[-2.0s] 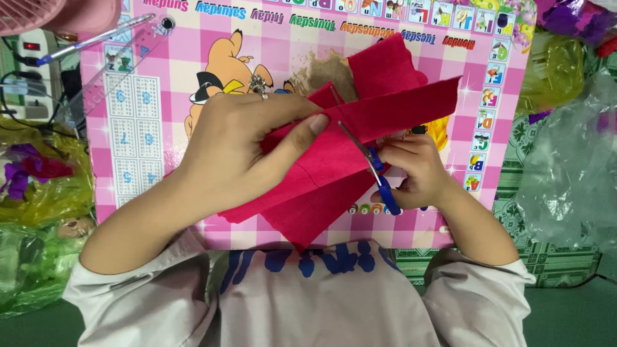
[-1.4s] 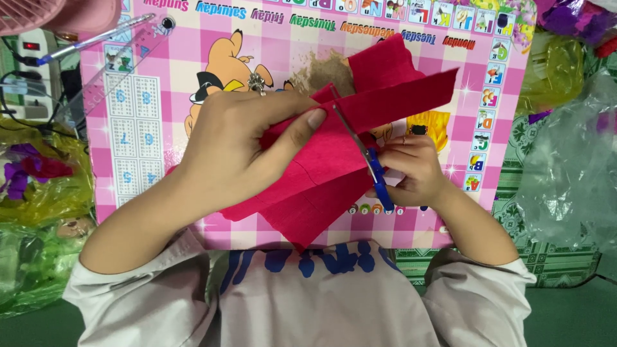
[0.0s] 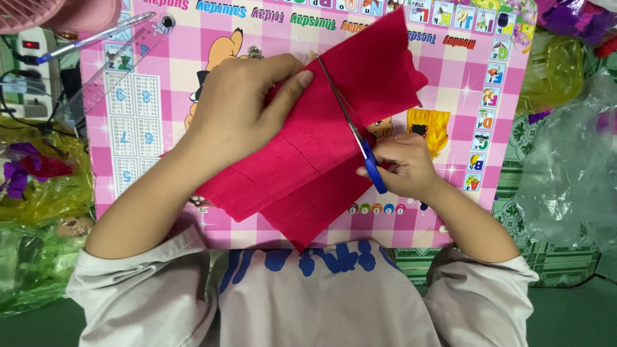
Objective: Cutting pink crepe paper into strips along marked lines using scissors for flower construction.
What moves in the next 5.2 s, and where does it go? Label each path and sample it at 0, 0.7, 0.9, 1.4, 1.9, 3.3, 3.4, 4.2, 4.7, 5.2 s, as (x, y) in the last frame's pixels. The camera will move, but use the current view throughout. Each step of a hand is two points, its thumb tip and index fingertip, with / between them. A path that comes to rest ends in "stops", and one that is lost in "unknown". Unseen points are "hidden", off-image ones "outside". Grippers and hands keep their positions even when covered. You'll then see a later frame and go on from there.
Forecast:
large pink crepe paper sheet: (299, 159) (263, 128) (266, 127) (272, 133) (270, 134) (270, 142) (270, 142) (271, 143) (277, 146) (261, 120)
blue-handled scissors: (361, 141) (454, 133) (414, 167) (416, 169) (416, 169) (416, 169) (416, 169) (416, 169) (416, 169) (422, 164)
pink crepe paper strip: (376, 69) (378, 65) (378, 65) (446, 38) (474, 52) hidden hidden hidden (505, 49) (505, 49)
left hand: (305, 72)/(292, 98) (212, 13)/(191, 30) (223, 2)/(209, 10) (241, 11)/(235, 21) (243, 13)/(235, 24) (242, 35)/(245, 37) (243, 37)/(242, 42) (244, 36)/(250, 34) (272, 24)/(277, 11) (221, 11)/outside
right hand: (356, 171)/(374, 171) (471, 152)/(472, 137) (443, 170)/(441, 156) (557, 24)/outside (471, 126)/(475, 114) unknown

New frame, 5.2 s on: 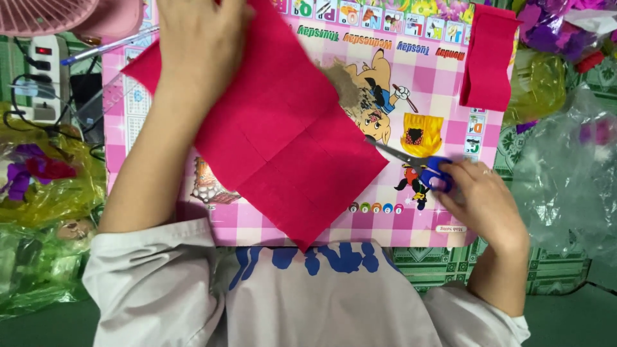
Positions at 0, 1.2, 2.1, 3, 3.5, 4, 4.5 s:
large pink crepe paper sheet: (270, 120) (331, 70) (317, 82) (309, 75) (303, 66) (324, 91) (292, 71)
blue-handled scissors: (418, 165) (455, 104) (439, 129) (438, 149) (379, 172) (442, 143) (372, 199)
left hand: (237, 22)/outside (342, 119)/(337, 106) (342, 165)/(343, 162) (326, 137)/(318, 163) (313, 115)/(315, 132) (341, 145)/(334, 167) (312, 118)/(310, 124)
right hand: (435, 194)/(442, 168) (476, 151)/(400, 136) (376, 148)/(396, 131) (434, 181)/(399, 171) (364, 204)/(358, 204) (382, 151)/(390, 141) (364, 214)/(356, 207)

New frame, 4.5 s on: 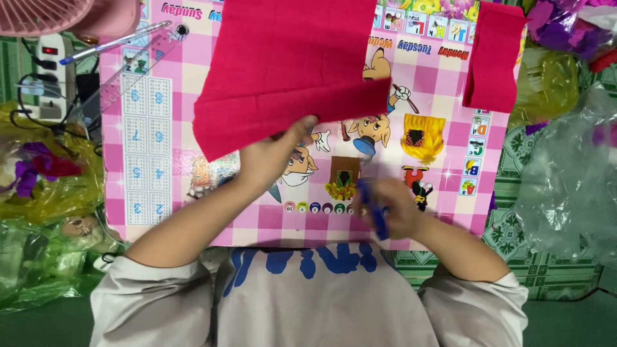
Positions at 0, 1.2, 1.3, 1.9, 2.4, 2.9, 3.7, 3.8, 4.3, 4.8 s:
large pink crepe paper sheet: (291, 69) (307, 85) (305, 86) (274, 78) (298, 96) stops
blue-handled scissors: (371, 200) (359, 185) (357, 185) (348, 188) (354, 181) stops
left hand: (312, 117)/(310, 123) (328, 155)/(328, 145) (323, 156)/(323, 143) (296, 134)/(300, 136) (334, 167)/(326, 146) stops
right hand: (364, 215)/(357, 208) (355, 204)/(346, 208) (355, 208)/(347, 208) (351, 229)/(345, 214) (358, 223)/(337, 210) (357, 222)/(334, 208) (359, 225)/(334, 206) (359, 225)/(334, 207) (357, 222)/(334, 208) (351, 219)/(334, 207)

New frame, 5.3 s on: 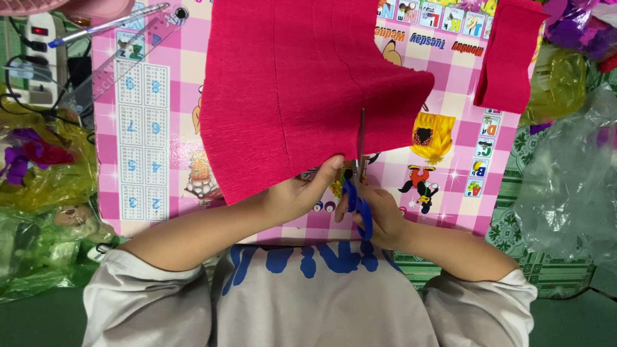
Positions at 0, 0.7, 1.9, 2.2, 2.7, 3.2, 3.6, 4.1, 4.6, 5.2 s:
large pink crepe paper sheet: (299, 89) (299, 89) (307, 92) (312, 102) (317, 105) stops
blue-handled scissors: (359, 177) (360, 177) (365, 184) (373, 186) (377, 187) (375, 184) (373, 182) (374, 179) (374, 179) (380, 182)
left hand: (339, 162)/(334, 138) (341, 160)/(339, 158) (329, 158)/(322, 146) (339, 177)/(335, 166) (342, 182)/(335, 173) (343, 183)/(337, 170) (343, 184)/(338, 170) (344, 184)/(340, 167) stops
right hand: (353, 218)/(339, 204) (351, 215)/(341, 206) (355, 224)/(344, 210) (368, 226)/(342, 204) (383, 234)/(344, 189) (371, 227)/(342, 188) (365, 226)/(340, 200) (361, 223)/(345, 202) (361, 220)/(346, 203) (373, 229)/(349, 198)

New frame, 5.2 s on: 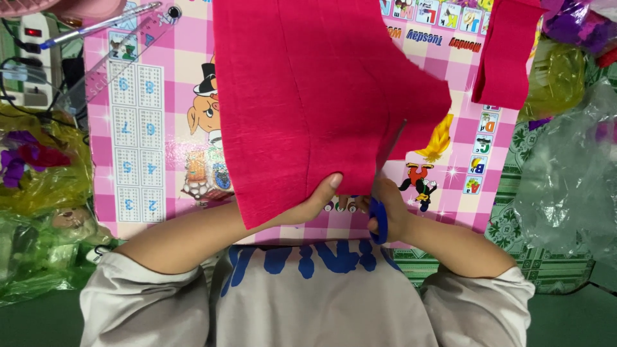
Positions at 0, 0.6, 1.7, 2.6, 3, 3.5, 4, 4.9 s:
blue-handled scissors: (377, 181) (380, 183) (377, 179) (376, 177) (375, 174) (375, 172) stops
left hand: (340, 184)/(339, 165) (345, 187)/(345, 172) (347, 184)/(342, 163) (333, 182)/(335, 148) (327, 182)/(333, 140) (316, 183)/(327, 130) (302, 185)/(320, 119) (266, 195)/(295, 102)
right hand: (371, 229)/(346, 197) (375, 224)/(353, 198) (371, 226)/(354, 201) (361, 222)/(349, 194) (354, 220)/(347, 195) (357, 215)/(351, 201) (359, 213)/(353, 203) (358, 211)/(357, 206)

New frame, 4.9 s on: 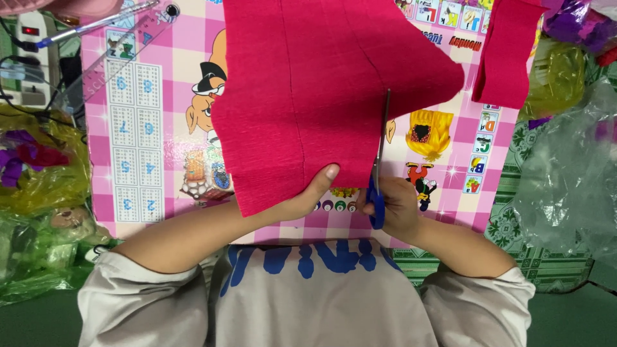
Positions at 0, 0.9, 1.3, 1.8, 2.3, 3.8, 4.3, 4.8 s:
large pink crepe paper sheet: (314, 96) (334, 73) (329, 92) (335, 89) (342, 91) (353, 95) stops
blue-handled scissors: (377, 168) (387, 163) (390, 175) (392, 173) (395, 169) stops
left hand: (266, 195)/(295, 101) (273, 102)/(257, 47) (282, 131)/(279, 62) (287, 152)/(307, 105) (294, 159)/(299, 73) (300, 148)/(287, 42) (300, 147)/(290, 46) (302, 149)/(293, 50)
right hand: (358, 210)/(357, 206) (372, 207)/(368, 194) (387, 223)/(362, 194) (391, 222)/(357, 179) (391, 219)/(363, 186) (381, 208)/(372, 196) (380, 206)/(370, 197) (379, 207)/(366, 201)

